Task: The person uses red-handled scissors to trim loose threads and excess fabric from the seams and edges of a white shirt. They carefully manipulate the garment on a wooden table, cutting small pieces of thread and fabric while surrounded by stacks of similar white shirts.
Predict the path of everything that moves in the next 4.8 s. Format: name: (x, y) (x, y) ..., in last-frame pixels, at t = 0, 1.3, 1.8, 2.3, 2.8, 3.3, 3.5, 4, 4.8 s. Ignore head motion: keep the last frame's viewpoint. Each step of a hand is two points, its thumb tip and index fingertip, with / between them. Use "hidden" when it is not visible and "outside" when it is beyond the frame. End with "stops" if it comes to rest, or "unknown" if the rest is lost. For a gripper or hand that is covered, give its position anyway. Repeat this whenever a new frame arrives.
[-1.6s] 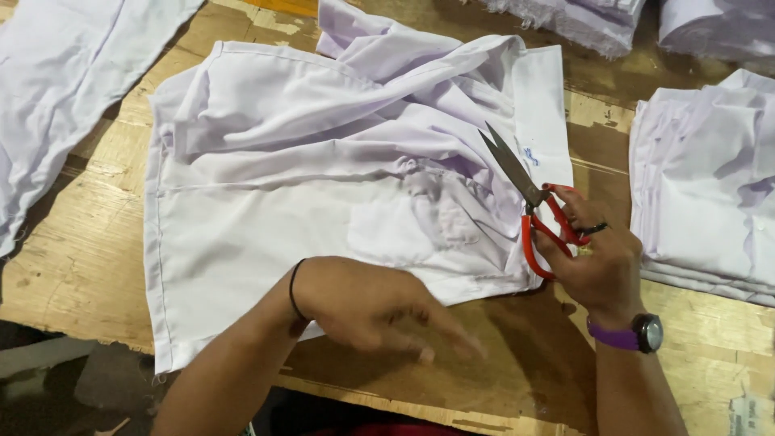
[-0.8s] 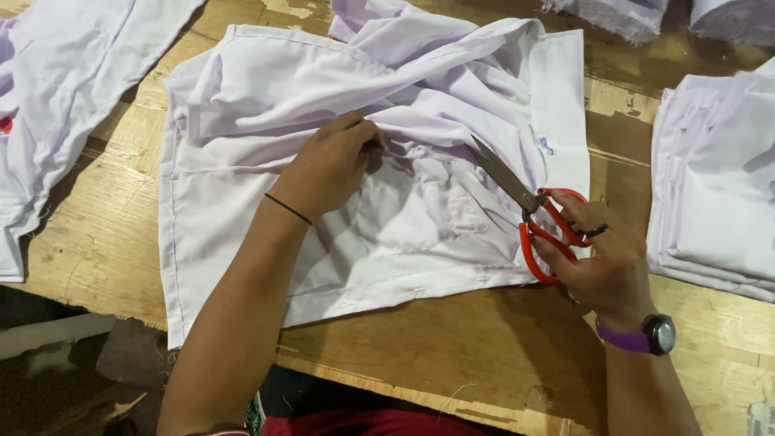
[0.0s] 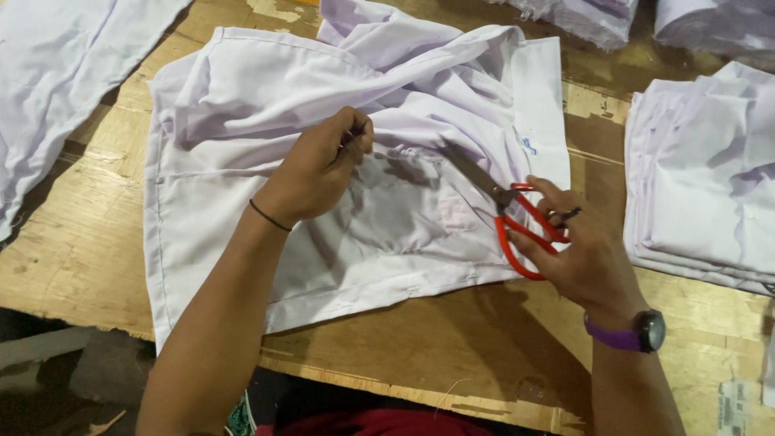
red-handled scissors: (503, 199) (550, 243) (528, 246) (520, 242) (518, 241) (517, 239) stops
unfolded white shirt: (351, 170) (371, 159) stops
left hand: (355, 139)/(365, 149) (442, 213)/(440, 220) (441, 206)/(439, 216) (439, 211)/(441, 218) (440, 209)/(442, 216) (441, 207)/(446, 213) (447, 207)/(444, 212) (449, 206)/(447, 212) (440, 228)/(453, 203)
right hand: (516, 238)/(534, 180) (566, 271)/(557, 222) (552, 270)/(539, 228) (547, 269)/(533, 218) (558, 269)/(531, 219) (545, 264)/(528, 216) (552, 270)/(527, 218) (532, 261)/(524, 213) (543, 261)/(529, 213)

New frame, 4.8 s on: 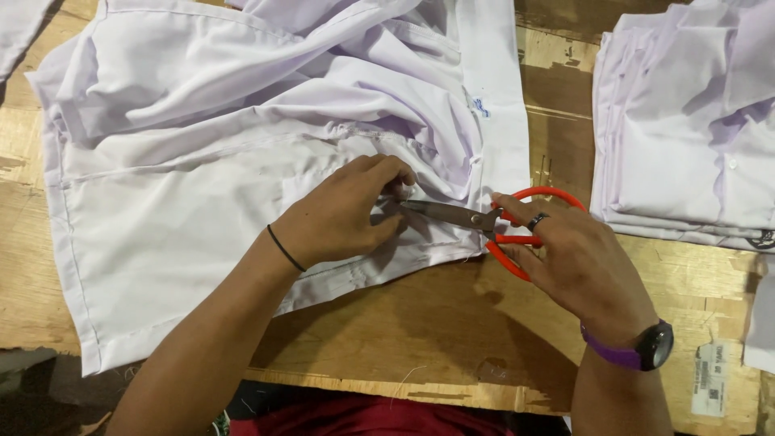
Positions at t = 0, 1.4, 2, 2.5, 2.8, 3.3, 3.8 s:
red-handled scissors: (482, 222) (497, 227) (486, 229) (500, 226) (497, 225) (495, 228) (486, 226)
unfolded white shirt: (285, 161) (278, 163) (275, 163) (276, 159) (276, 160) (270, 163) (268, 162)
left hand: (396, 221)/(409, 193) (401, 201)/(410, 187) (399, 203)/(414, 194) (398, 208)/(411, 196) (399, 214)/(409, 204) (394, 202)/(394, 204) (397, 203)/(394, 206)
right hand: (514, 246)/(496, 196) (519, 254)/(505, 203) (515, 254)/(497, 203) (526, 254)/(512, 204) (526, 252)/(511, 200) (521, 255)/(508, 203) (515, 255)/(498, 198)

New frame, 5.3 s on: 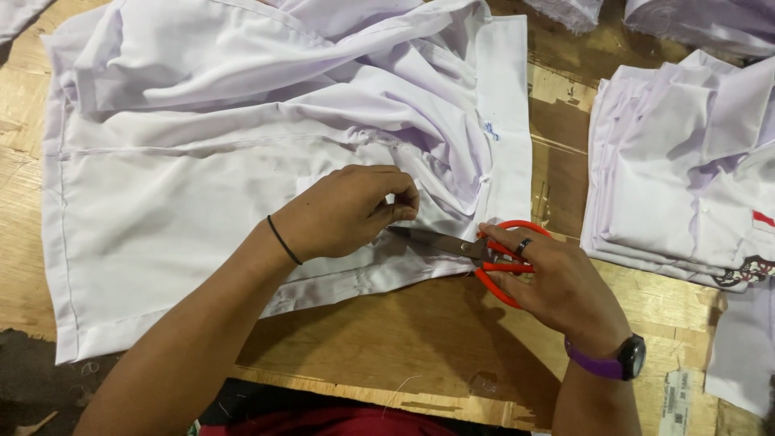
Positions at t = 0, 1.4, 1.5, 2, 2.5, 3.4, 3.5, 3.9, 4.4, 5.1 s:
red-handled scissors: (473, 249) (579, 218) (579, 219) (596, 241) (543, 318) (552, 317) (555, 324) (546, 319) (554, 326) (519, 339)
unfolded white shirt: (291, 163) (328, 164) (336, 162) (346, 164) (336, 168) (332, 170) (328, 170) (330, 169) (335, 170) (320, 164)
left hand: (408, 211)/(404, 215) (468, 261)/(482, 262) (482, 268)/(485, 265) (476, 264)/(477, 263) (482, 266)/(474, 267) (478, 264)/(481, 266) (473, 265)/(480, 267) (476, 264)/(482, 267) (483, 264)/(485, 265) (454, 274)/(443, 282)
right hand: (499, 276)/(482, 228) (588, 247)/(608, 200) (588, 247)/(607, 201) (606, 270)/(622, 223) (558, 355)/(573, 305) (559, 351)/(573, 306) (561, 355)/(574, 311) (553, 352)/(568, 308) (556, 354)/(573, 310) (525, 371)/(540, 316)

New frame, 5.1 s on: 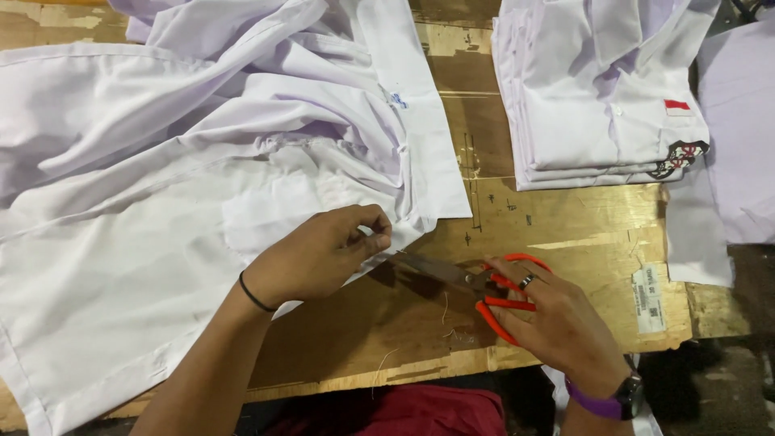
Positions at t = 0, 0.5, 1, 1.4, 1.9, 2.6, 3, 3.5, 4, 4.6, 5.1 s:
red-handled scissors: (476, 281) (456, 275) (455, 276) (447, 273) (524, 263) (466, 288) (467, 289) (464, 285) (457, 284) (422, 298) (415, 292)
left hand: (388, 239)/(382, 250) (387, 241)/(382, 252) (389, 240)/(377, 255) (392, 241)/(382, 254) (412, 267)/(424, 222) (347, 261)/(373, 245) (346, 267)/(355, 280) (359, 264)/(363, 260) (367, 267)/(365, 261) (331, 266)/(339, 275) (338, 277)/(347, 281)
right hand: (491, 309)/(488, 253) (482, 303)/(471, 251) (478, 302)/(470, 251) (471, 299)/(461, 248) (535, 292)/(539, 247) (485, 315)/(478, 263) (486, 316)/(483, 265) (484, 314)/(482, 262) (481, 312)/(478, 262) (439, 320)/(431, 267) (437, 315)/(427, 263)

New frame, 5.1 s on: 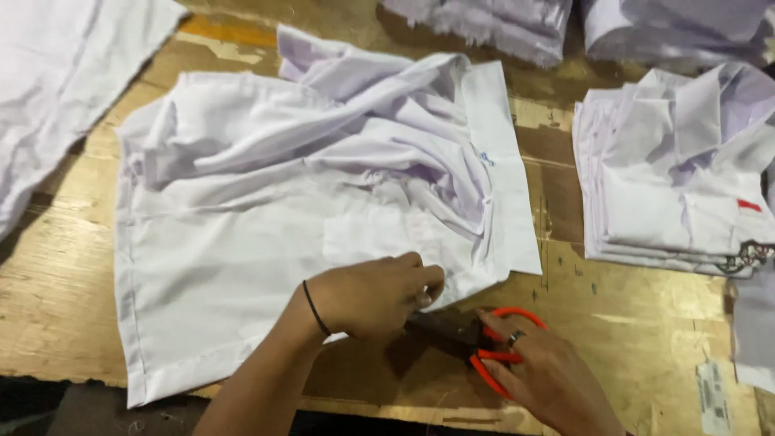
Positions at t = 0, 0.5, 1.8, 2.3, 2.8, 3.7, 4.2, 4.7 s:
red-handled scissors: (467, 335) (492, 335) (467, 341) (469, 339) (469, 339) (461, 335) (456, 345) (427, 320)
left hand: (414, 303)/(421, 308) (426, 267)/(418, 276) (373, 327)/(371, 313) (391, 322)/(367, 304) (369, 305)/(361, 304) (376, 308)/(361, 305) (337, 316)/(335, 318) (297, 317)/(299, 299)
right hand: (486, 362)/(483, 309) (508, 365)/(507, 315) (487, 373)/(482, 319) (490, 371)/(480, 315) (488, 369)/(484, 318) (482, 366)/(476, 314) (471, 373)/(459, 319) (457, 343)/(428, 293)

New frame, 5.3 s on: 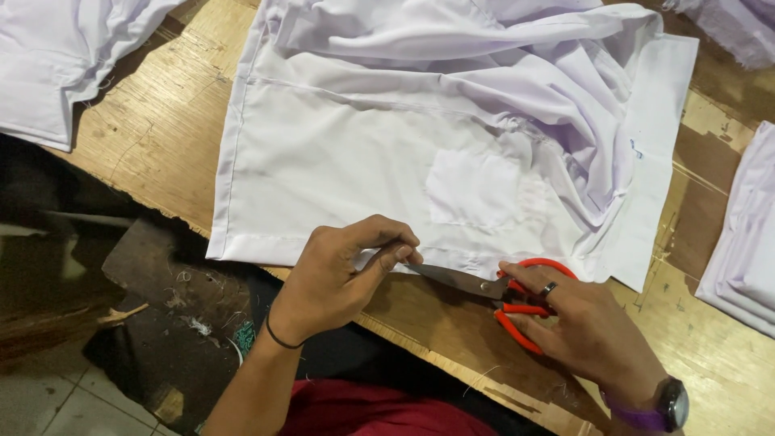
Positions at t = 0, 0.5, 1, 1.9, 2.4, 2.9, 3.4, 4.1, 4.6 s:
red-handled scissors: (493, 289) (546, 280) (512, 287) (490, 293) (482, 292) (487, 294) (412, 271) (407, 272) (565, 259)
unfolded white shirt: (444, 127) (446, 132) (448, 133) (444, 134) (444, 134) (447, 135) (445, 135) (447, 136) (451, 141)
left hand: (407, 253)/(415, 244) (471, 311)/(481, 302) (370, 277)/(376, 272) (360, 273)/(376, 279) (353, 283)/(379, 280) (355, 267)/(359, 264) (285, 265)/(299, 269) (277, 271)/(293, 282) (354, 405)/(358, 357)
right hand: (514, 317)/(504, 264) (566, 313)/(560, 257) (534, 317)/(525, 260) (511, 320)/(500, 265) (506, 319)/(494, 265) (508, 320)/(498, 266) (438, 295)/(418, 239) (432, 294)/(415, 243) (571, 269)/(580, 236)

